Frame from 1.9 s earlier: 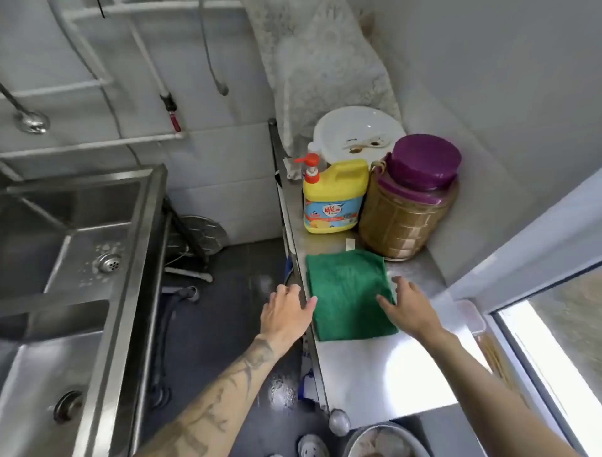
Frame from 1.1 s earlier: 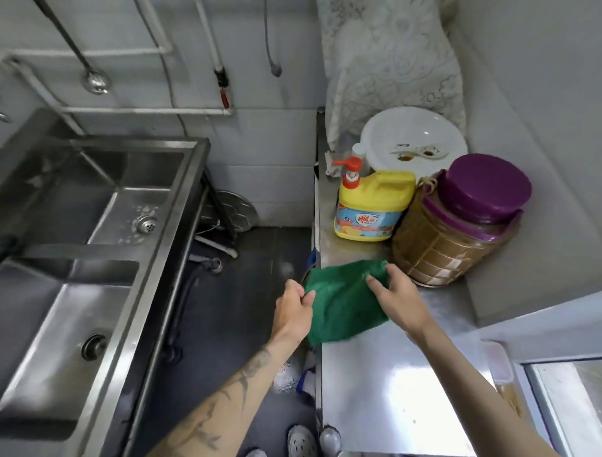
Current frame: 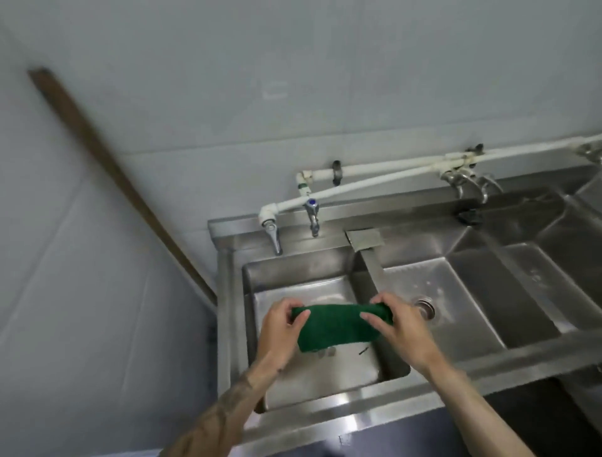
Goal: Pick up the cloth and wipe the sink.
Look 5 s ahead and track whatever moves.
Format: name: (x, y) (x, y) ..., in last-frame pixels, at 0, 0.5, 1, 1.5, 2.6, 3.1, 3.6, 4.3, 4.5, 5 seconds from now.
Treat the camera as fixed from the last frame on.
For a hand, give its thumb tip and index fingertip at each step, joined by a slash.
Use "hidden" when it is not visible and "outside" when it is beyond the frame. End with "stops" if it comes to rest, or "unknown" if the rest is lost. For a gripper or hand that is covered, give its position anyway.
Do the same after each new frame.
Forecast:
green cloth: (337, 325) (288, 305) (273, 306) (266, 309) (269, 303) (270, 309) (269, 321) (277, 313) (271, 330) (274, 332)
left hand: (306, 314)/(305, 309) (260, 299)/(258, 298) (243, 307)/(240, 299) (246, 313)/(237, 302) stops
right hand: (361, 319)/(370, 317) (299, 288)/(302, 289) (293, 305)/(296, 301) (268, 315)/(261, 306) (259, 314)/(266, 300) (258, 319)/(265, 307) (262, 329)/(267, 321) (271, 312)/(276, 301) (265, 331)/(266, 316) (269, 330)/(268, 317)

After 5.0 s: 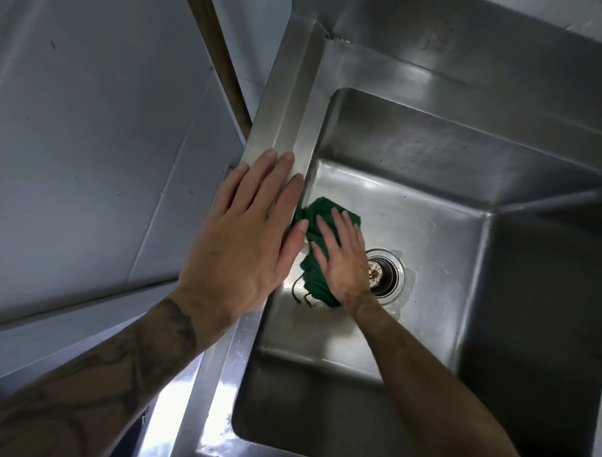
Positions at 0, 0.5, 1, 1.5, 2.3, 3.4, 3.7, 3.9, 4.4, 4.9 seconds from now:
green cloth: (324, 245) (322, 276) (321, 287) (321, 311) (297, 305) (328, 331) (304, 308) (342, 328) (348, 325) (387, 315)
left hand: (300, 216)/(288, 173) (301, 216)/(288, 172) (303, 216)/(289, 171) (304, 217)/(288, 172) (279, 310)/(265, 252) stops
right hand: (318, 239)/(326, 215) (316, 279)/(318, 252) (319, 293)/(320, 267) (322, 323)/(320, 294) (295, 320)/(289, 291) (333, 351)/(321, 324) (301, 318)/(296, 290) (345, 345)/(337, 315) (351, 344)/(345, 313) (384, 332)/(390, 302)

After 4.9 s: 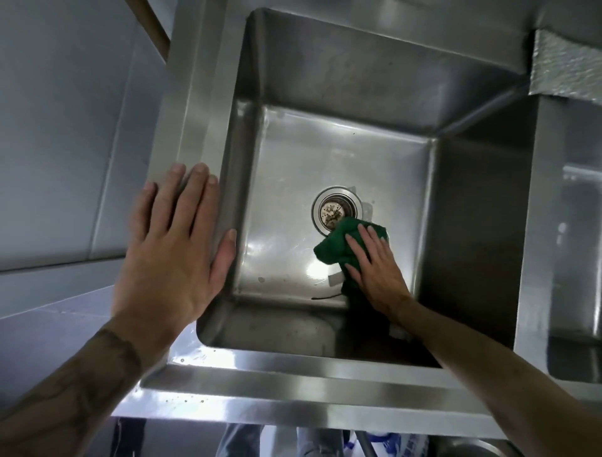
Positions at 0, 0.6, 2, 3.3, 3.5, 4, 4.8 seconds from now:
green cloth: (350, 247) (365, 243) (371, 257) (371, 177) (384, 182) (376, 167) (388, 170)
right hand: (349, 262)/(352, 235) (357, 238)/(378, 234) (376, 246)/(394, 252) (365, 174)/(384, 167) (383, 179)/(400, 166) (378, 160)/(393, 150) (383, 163)/(400, 156)

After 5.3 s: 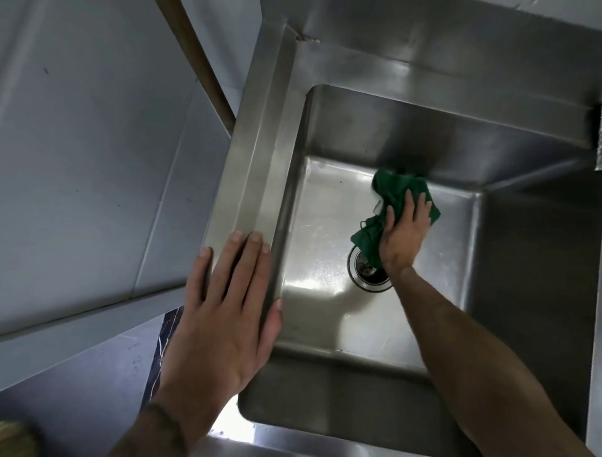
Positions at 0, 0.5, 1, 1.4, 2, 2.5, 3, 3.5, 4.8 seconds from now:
green cloth: (393, 209) (300, 177) (306, 152) (304, 151) (291, 201) (285, 220) (283, 231) (283, 244) (280, 263)
right hand: (393, 207)/(411, 196) (303, 172)/(309, 162) (309, 143)/(313, 137) (303, 151)/(304, 141) (295, 182)/(294, 172) (289, 207)/(288, 199) (283, 240)/(284, 223) (278, 258)/(280, 240) (270, 279)/(264, 266)

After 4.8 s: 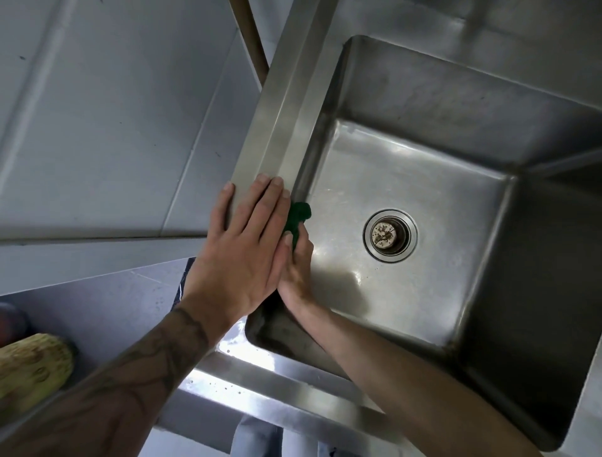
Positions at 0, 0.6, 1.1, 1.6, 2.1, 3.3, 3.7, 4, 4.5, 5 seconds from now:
green cloth: (297, 220) (284, 303) (311, 334) (330, 339) (339, 333) (388, 367) (394, 366) (395, 348) (406, 350) (411, 355)
left hand: (287, 233)/(278, 187) (289, 236)/(279, 191) (282, 329)/(247, 290) (286, 339)/(241, 312) (289, 339)/(241, 311) (290, 339)/(239, 312) (290, 340)/(240, 311) stops
right hand: (286, 232)/(282, 220) (281, 307)/(279, 296) (299, 330)/(288, 318) (323, 341)/(314, 328) (339, 330)/(332, 317) (401, 378)/(383, 363) (407, 374)/(390, 358) (401, 354)/(389, 339) (412, 356)/(403, 345) (419, 362)/(403, 350)

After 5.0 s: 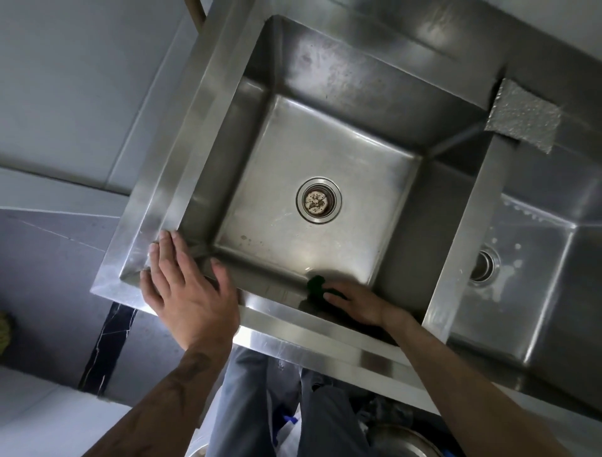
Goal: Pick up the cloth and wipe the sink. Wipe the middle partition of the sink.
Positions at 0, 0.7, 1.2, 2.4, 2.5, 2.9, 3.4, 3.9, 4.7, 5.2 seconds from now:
green cloth: (323, 293) (372, 278) (377, 284) (424, 251) (431, 237) (432, 228) (439, 213) (447, 187) (444, 167) (454, 157)
left hand: (211, 260)/(168, 234) (381, 247)/(375, 262) (384, 271)/(363, 267) (426, 247)/(424, 252) (427, 240)/(427, 241) (429, 231)/(430, 233) (431, 219)/(432, 223) (439, 191)/(438, 197) (439, 158)/(439, 170) (449, 146)/(449, 159)
right hand: (327, 297)/(318, 291) (395, 269)/(387, 252) (453, 276)/(472, 253) (459, 277)/(471, 250) (458, 278)/(472, 251) (456, 277)/(473, 251) (461, 276)/(470, 252) (457, 278)/(469, 253) (454, 279)/(470, 252) (452, 279)/(467, 253)

